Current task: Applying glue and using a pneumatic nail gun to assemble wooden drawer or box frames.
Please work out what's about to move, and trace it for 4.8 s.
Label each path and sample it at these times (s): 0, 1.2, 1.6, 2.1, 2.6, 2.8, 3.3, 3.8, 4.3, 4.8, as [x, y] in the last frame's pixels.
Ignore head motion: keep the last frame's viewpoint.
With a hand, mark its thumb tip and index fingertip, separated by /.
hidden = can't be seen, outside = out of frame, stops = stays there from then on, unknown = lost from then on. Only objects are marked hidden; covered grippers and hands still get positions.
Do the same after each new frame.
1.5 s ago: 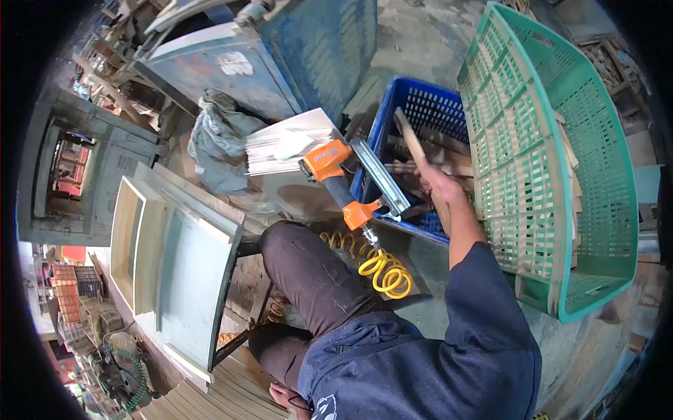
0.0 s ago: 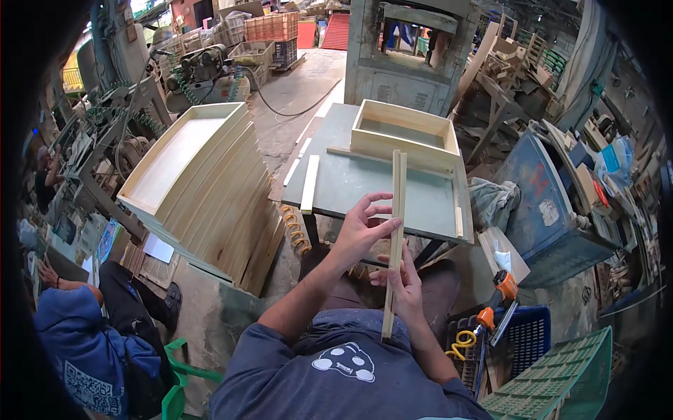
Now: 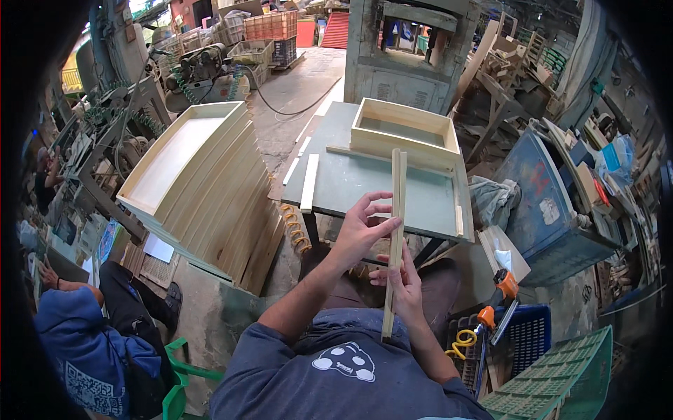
long wooden slat: [393, 239] [394, 164] [405, 168] [401, 162] stops
long wooden slat: [399, 244] [441, 292] [444, 289] [443, 280] [363, 232] [340, 200] [327, 197] stops
bunch of short wooden slats: [309, 182] [309, 182] [309, 182] [309, 182] [308, 180] [299, 176] [365, 235] [390, 274] [385, 286] [382, 286]
left hand: [398, 221]/[392, 194] [409, 172]/[422, 168] [413, 176]/[426, 168] [425, 236]/[427, 227] [312, 197]/[304, 183] [300, 195]/[291, 186] [360, 258]/[357, 240] [391, 256]/[391, 230] [391, 266]/[396, 243] [387, 263]/[392, 242]
right hand: [392, 267]/[403, 239] [451, 295]/[446, 286] [449, 292]/[443, 284] [446, 287]/[440, 275] [364, 236]/[366, 222] [329, 197]/[337, 188] [362, 239]/[372, 220] [385, 290]/[396, 262] [378, 307]/[389, 275] [377, 307]/[387, 275]

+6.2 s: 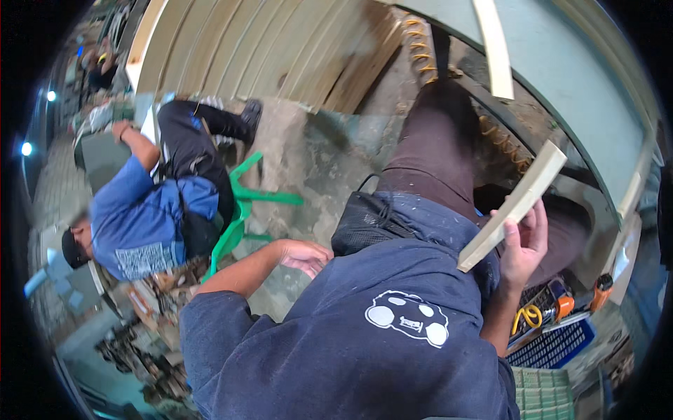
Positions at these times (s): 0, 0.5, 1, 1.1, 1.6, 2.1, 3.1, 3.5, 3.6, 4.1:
bunch of short wooden slats: [514, 208] [512, 203] [512, 198] [508, 198] [508, 208] [513, 228] [527, 253] [471, 233] [470, 235] [468, 246]
left hand: [327, 259]/[336, 259] [328, 293]/[335, 296] [332, 253]/[334, 259] [333, 215]/[334, 220] [321, 256]/[326, 261] [348, 195]/[353, 186] [394, 232]/[403, 217] [397, 224]/[398, 217] [395, 225]/[395, 219] [391, 228]/[393, 219]
right hand: [508, 221]/[532, 191] [509, 215]/[534, 187] [509, 210]/[533, 180] [506, 212]/[531, 181] [507, 217]/[536, 187] [510, 242]/[549, 210] [537, 268]/[562, 223] [464, 270]/[476, 245] [465, 274]/[478, 247] [456, 279]/[472, 253]

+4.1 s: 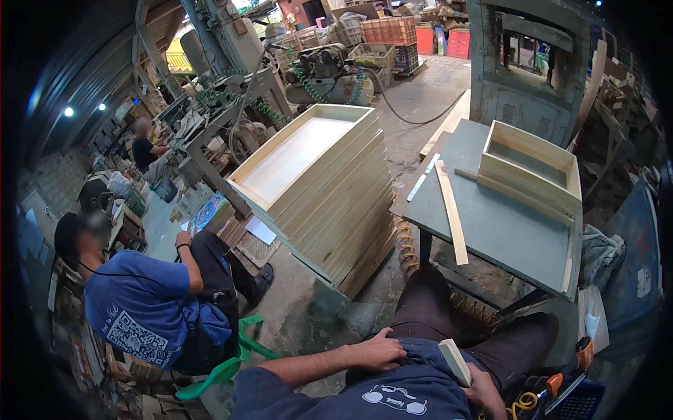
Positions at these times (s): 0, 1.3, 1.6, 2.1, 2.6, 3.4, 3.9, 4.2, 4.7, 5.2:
bunch of short wooden slats: [456, 363] [436, 355] [407, 350] [440, 334] [446, 331] [447, 317] [453, 321] [447, 323] [450, 330] [455, 323]
left hand: [395, 366]/[396, 360] [394, 362]/[395, 359] [380, 368]/[383, 364] [377, 364]/[384, 362] [376, 359]/[390, 357] [444, 308]/[443, 285] [454, 292]/[457, 272] [447, 295]/[451, 276] [448, 299]/[454, 280] [453, 302]/[459, 278]
right hand: [452, 388]/[460, 369] [443, 375]/[448, 358] [420, 367]/[419, 354] [438, 358]/[447, 340] [442, 356]/[448, 339] [444, 339]/[456, 317] [452, 338]/[460, 313] [444, 343]/[453, 315] [448, 347]/[456, 319] [453, 340]/[469, 311]

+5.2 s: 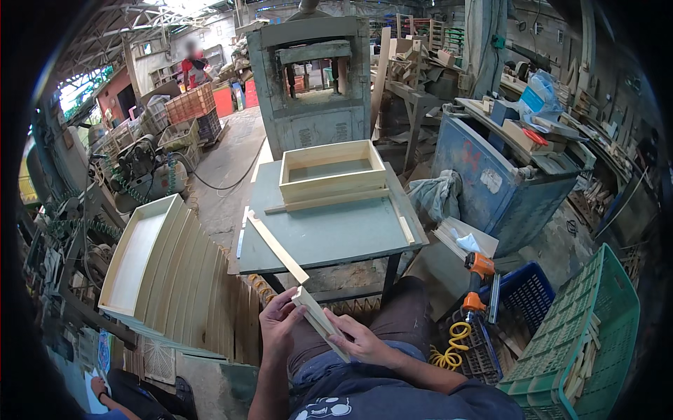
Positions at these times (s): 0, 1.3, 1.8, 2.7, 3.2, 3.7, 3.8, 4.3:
bunch of short wooden slats: [321, 323] [321, 328] [321, 333] [324, 331] [324, 328] [354, 293] [353, 286] [340, 297]
left hand: [303, 309]/[295, 289] [307, 308]/[300, 291] [309, 312]/[302, 298] [310, 304]/[304, 293] [309, 306]/[305, 289] [346, 334]/[341, 321] [346, 337]/[341, 324] [331, 326]/[325, 317]
right hand: [332, 336]/[327, 308] [334, 347]/[324, 320] [336, 352]/[326, 324] [337, 352]/[327, 322] [336, 350]/[327, 320] [352, 314]/[359, 283] [352, 309]/[360, 279] [342, 322]/[347, 290]

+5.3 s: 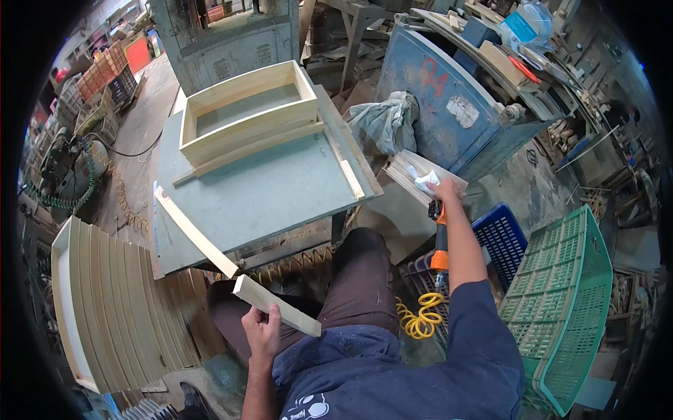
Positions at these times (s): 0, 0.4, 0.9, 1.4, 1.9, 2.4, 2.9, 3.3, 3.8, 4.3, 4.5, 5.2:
bunch of short wooden slats: [277, 306] [268, 308] [242, 337] [269, 354] [303, 349] [303, 352] [305, 353] [303, 351] [284, 344] [281, 340] stops
plastic bag of white glue: [427, 183] [433, 157] [410, 256] [320, 350] [310, 375] [301, 390] [298, 391] [305, 384] [319, 403] [311, 412] [309, 403] [307, 400]
left hand: [273, 305]/[275, 306] [266, 307]/[266, 307] [245, 340]/[242, 332] [276, 359]/[274, 349] [308, 369]/[302, 361] [308, 371]/[303, 365] [309, 371]/[303, 363] [309, 370]/[303, 363] [291, 365]/[282, 358] [286, 362]/[276, 354] stops
right hand: [429, 186]/[440, 185] [436, 161]/[445, 153] [420, 230]/[401, 215] [318, 323]/[298, 310] [335, 320]/[307, 318] [319, 349]/[304, 335] [310, 348]/[302, 332] [319, 337]/[309, 327] [323, 372]/[294, 329] [316, 387]/[274, 360] [313, 380]/[275, 346] [313, 378]/[274, 346]

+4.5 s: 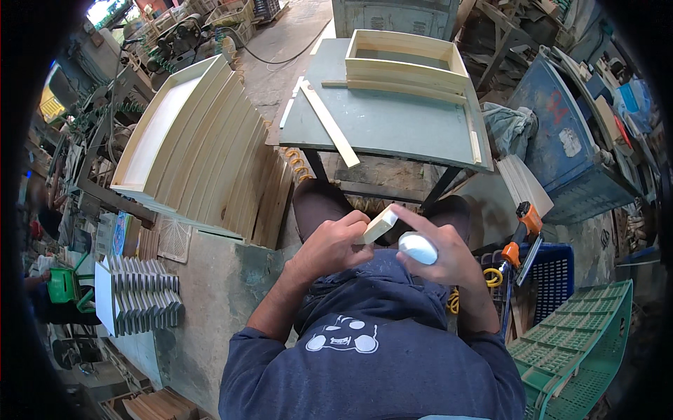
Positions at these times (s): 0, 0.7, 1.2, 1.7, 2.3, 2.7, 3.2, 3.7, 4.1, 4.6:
bunch of short wooden slats: [380, 225] [377, 225] [369, 225] [371, 229] [369, 225] [367, 224] [370, 225] [323, 208] [308, 206] [310, 205]
plastic bag of white glue: [417, 248] [410, 250] [419, 236] [406, 246] [401, 250] [401, 249] [397, 273] [423, 267] [381, 274] [347, 267]
left hand: [371, 249]/[367, 236] [368, 249]/[364, 236] [362, 249]/[357, 237] [364, 250]/[360, 237] [363, 248]/[358, 236] [359, 247]/[354, 237] [362, 250]/[357, 238] [331, 218]/[327, 209] [278, 194]/[299, 185] [282, 197]/[296, 190]
right hand: [400, 261]/[395, 206] [397, 262]/[390, 210] [403, 247]/[399, 197] [397, 253]/[387, 202] [394, 261]/[388, 199] [393, 266]/[389, 203] [389, 282]/[372, 221] [412, 285]/[402, 214] [371, 287]/[385, 215] [349, 280]/[336, 219]

